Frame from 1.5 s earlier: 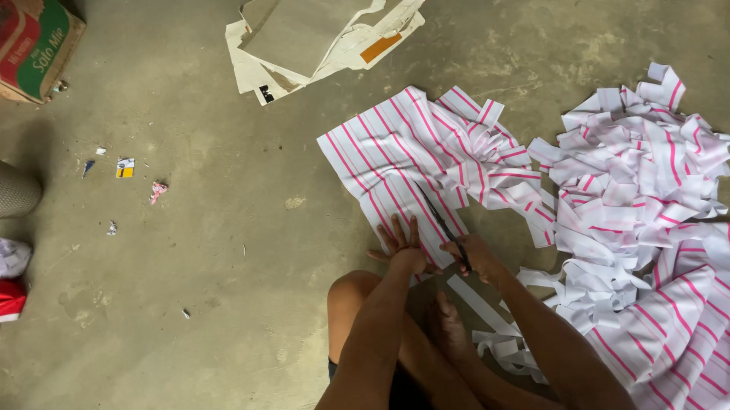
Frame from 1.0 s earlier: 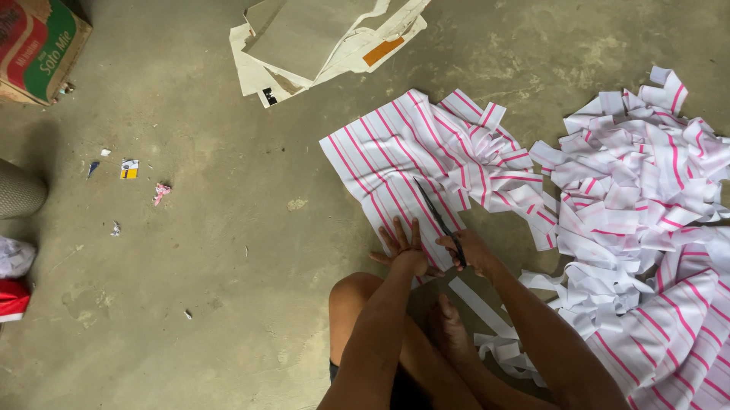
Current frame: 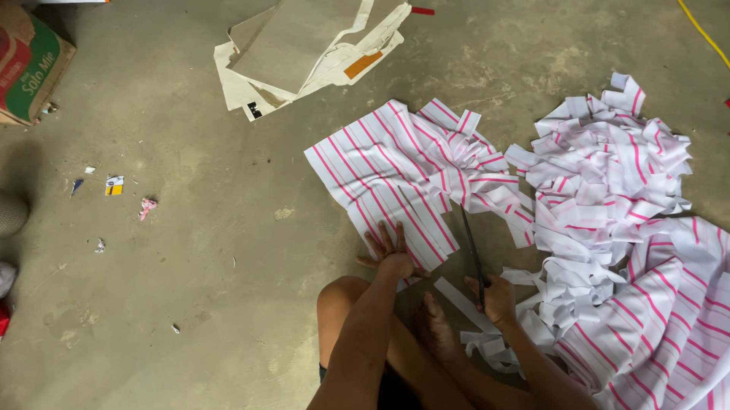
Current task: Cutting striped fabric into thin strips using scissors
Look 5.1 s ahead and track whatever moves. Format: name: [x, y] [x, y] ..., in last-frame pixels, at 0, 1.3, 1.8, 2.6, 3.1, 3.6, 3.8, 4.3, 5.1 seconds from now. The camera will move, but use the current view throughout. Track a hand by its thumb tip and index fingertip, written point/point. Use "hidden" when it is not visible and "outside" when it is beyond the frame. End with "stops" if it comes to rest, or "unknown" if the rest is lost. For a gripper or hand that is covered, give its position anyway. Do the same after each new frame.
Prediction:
black scissors: [476, 260] [477, 255] [476, 257] [476, 259] [481, 282] [496, 312] [485, 303] [477, 291] [468, 279]
left hand: [418, 265]/[400, 222] [437, 206]/[404, 175] [445, 190]/[423, 153] [429, 184]/[410, 156] [432, 238]/[398, 209] [438, 273]/[395, 227] [436, 275]/[395, 227] stops
right hand: [462, 277]/[480, 294] [468, 280]/[478, 293] [466, 279]/[479, 294] [465, 278]/[476, 292] [472, 297]/[490, 305] [491, 329]/[513, 343] [475, 317]/[501, 339] [471, 305]/[489, 316] [460, 295]/[477, 304]

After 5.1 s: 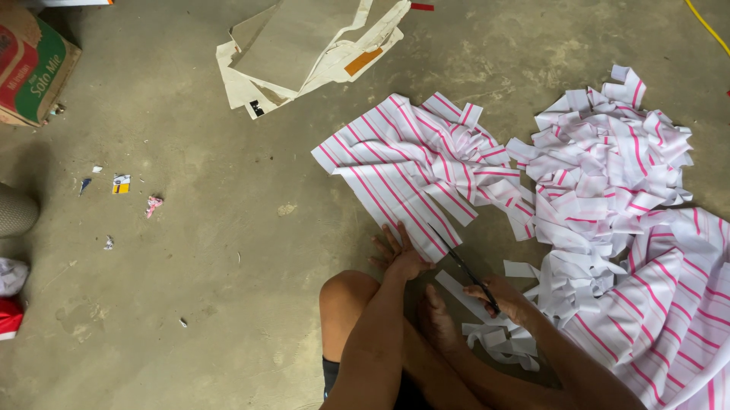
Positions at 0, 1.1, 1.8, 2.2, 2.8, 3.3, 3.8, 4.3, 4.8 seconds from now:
black scissors: [470, 273] [445, 248] [433, 232] [432, 229] [422, 218] [420, 217] [485, 293] [481, 317] [474, 306]
left hand: [435, 267]/[398, 222] [434, 269]/[397, 222] [433, 270]/[397, 224] [432, 269]/[397, 223] [433, 269]/[397, 223] [436, 270]/[397, 224] [439, 267]/[398, 222] [434, 260]/[399, 220] [411, 259]/[387, 232]
right hand: [462, 289]/[479, 298] [441, 259]/[453, 271] [425, 244]/[441, 255] [424, 242]/[440, 252] [413, 230]/[430, 239] [412, 229]/[426, 238] [483, 311]/[499, 326] [481, 335]/[492, 342] [470, 324]/[482, 335]

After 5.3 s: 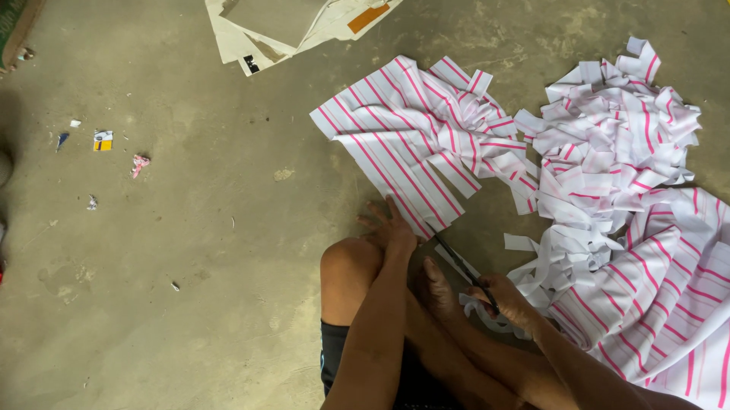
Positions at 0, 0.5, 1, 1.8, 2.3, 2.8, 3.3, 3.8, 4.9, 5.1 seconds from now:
black scissors: [470, 277] [456, 258] [444, 245] [432, 229] [420, 214] [414, 205] [415, 207] [494, 226] stops
pink-striped white fabric piece: [413, 137] [412, 137] [410, 136] [409, 134] [410, 135] [409, 135] [410, 136] [413, 138] [408, 174] [401, 179]
left hand: [403, 221]/[387, 193] [404, 224]/[388, 195] [402, 223]/[385, 194] [387, 204]/[380, 179] [388, 205]/[382, 181] [388, 201]/[383, 180] [389, 202]/[383, 180] [444, 214]/[435, 172] [437, 189]/[448, 167] [417, 212]/[424, 209]
right hand: [464, 290]/[484, 300] [451, 278]/[470, 285] [438, 262]/[455, 268] [427, 242]/[442, 251] [412, 225]/[427, 237] [405, 217]/[423, 229] [406, 218]/[424, 230] [477, 236]/[486, 253] [470, 237]/[483, 259] [475, 237]/[484, 259]

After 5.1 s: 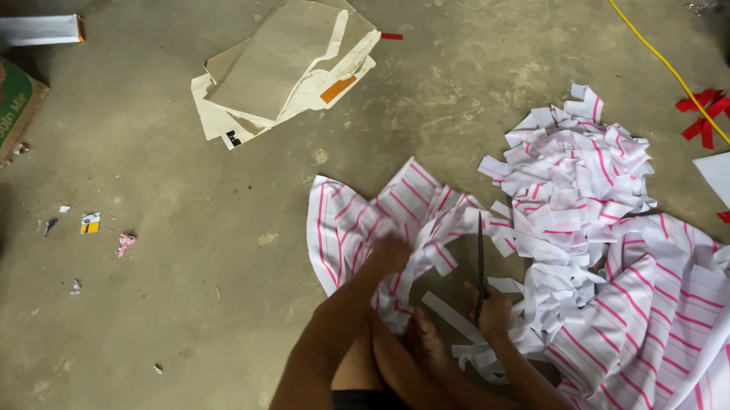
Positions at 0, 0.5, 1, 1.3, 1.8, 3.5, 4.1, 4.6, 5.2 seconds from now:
black scissors: [481, 270] [487, 267] [487, 264] [490, 261] [491, 263] hidden [491, 270] [491, 270] [492, 258]
pink-striped white fabric piece: [386, 231] [389, 255] [372, 250] [381, 272] [380, 275] [443, 300] [409, 232] [392, 241] [386, 236]
left hand: [405, 262]/[411, 257] [381, 227]/[369, 225] [354, 191]/[361, 198] [423, 239]/[426, 231] [427, 250]/[429, 257] [325, 262]/[347, 244] [371, 209]/[357, 178] [369, 263]/[368, 257] [453, 341]/[453, 340]
right hand: [462, 283]/[475, 305] [470, 287]/[470, 304] [473, 294]/[483, 298] [487, 297]/[491, 301] [487, 296]/[492, 303] [554, 267]/[545, 252] [469, 199]/[477, 184] [464, 295]/[467, 289] [484, 287]/[492, 285]

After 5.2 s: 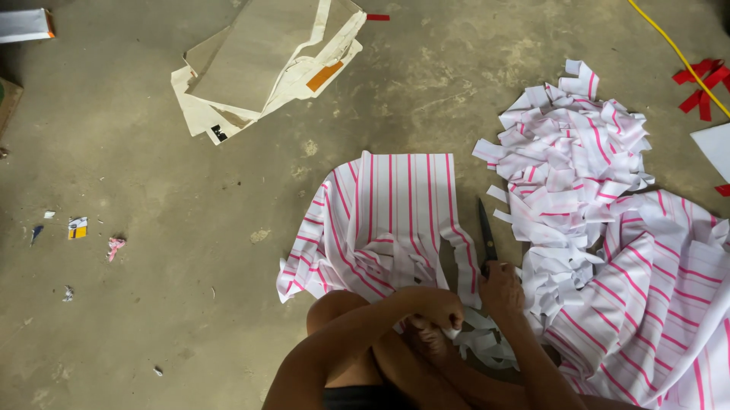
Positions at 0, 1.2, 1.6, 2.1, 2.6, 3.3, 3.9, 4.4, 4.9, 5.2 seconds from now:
black scissors: [489, 246] [539, 241] [527, 265] [507, 253] [518, 271] [494, 303] [481, 295] [481, 301] [478, 293] [476, 302]
left hand: [453, 328]/[453, 327] [477, 284]/[489, 252] [406, 191]/[406, 180] [379, 188]/[379, 183] [473, 300]/[483, 296] [445, 270]/[433, 270] [430, 272]/[430, 274] [441, 242]/[426, 206] [444, 230]/[414, 195] [454, 244]/[426, 199]
right hand: [483, 273]/[490, 271] [535, 281]/[538, 276] [529, 299]/[532, 290] [504, 291]/[509, 295] [500, 295]/[509, 317] [478, 317]/[489, 334] [476, 321]/[487, 336] [473, 319]/[486, 337] [472, 310]/[478, 326] [470, 319]/[480, 335]

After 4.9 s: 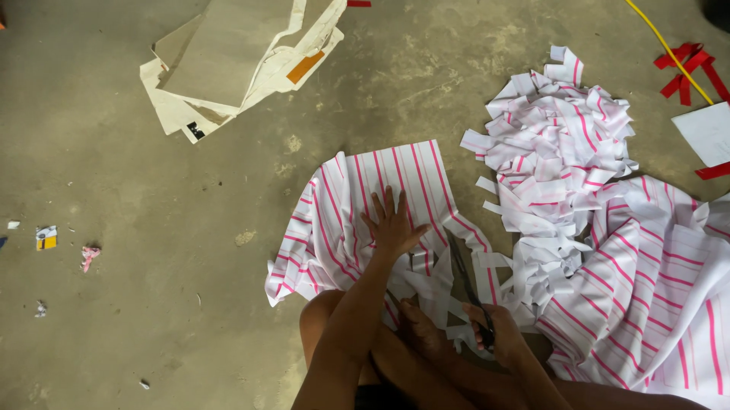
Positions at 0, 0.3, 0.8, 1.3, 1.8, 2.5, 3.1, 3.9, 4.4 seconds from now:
black scissors: [471, 296] [468, 307] [465, 283] [455, 260] [453, 262] [444, 239] [441, 224] [435, 200] [433, 191]
left hand: [433, 227]/[401, 192] [443, 240]/[414, 196] [438, 249]/[403, 198] [437, 257]/[405, 199] stops
right hand: [463, 307]/[470, 322] [461, 315]/[472, 331] [456, 296]/[469, 312] [441, 274]/[454, 289] [443, 278]/[455, 290] [435, 257]/[446, 270] [429, 237]/[440, 251] [425, 211]/[433, 224] [424, 200]/[433, 213]

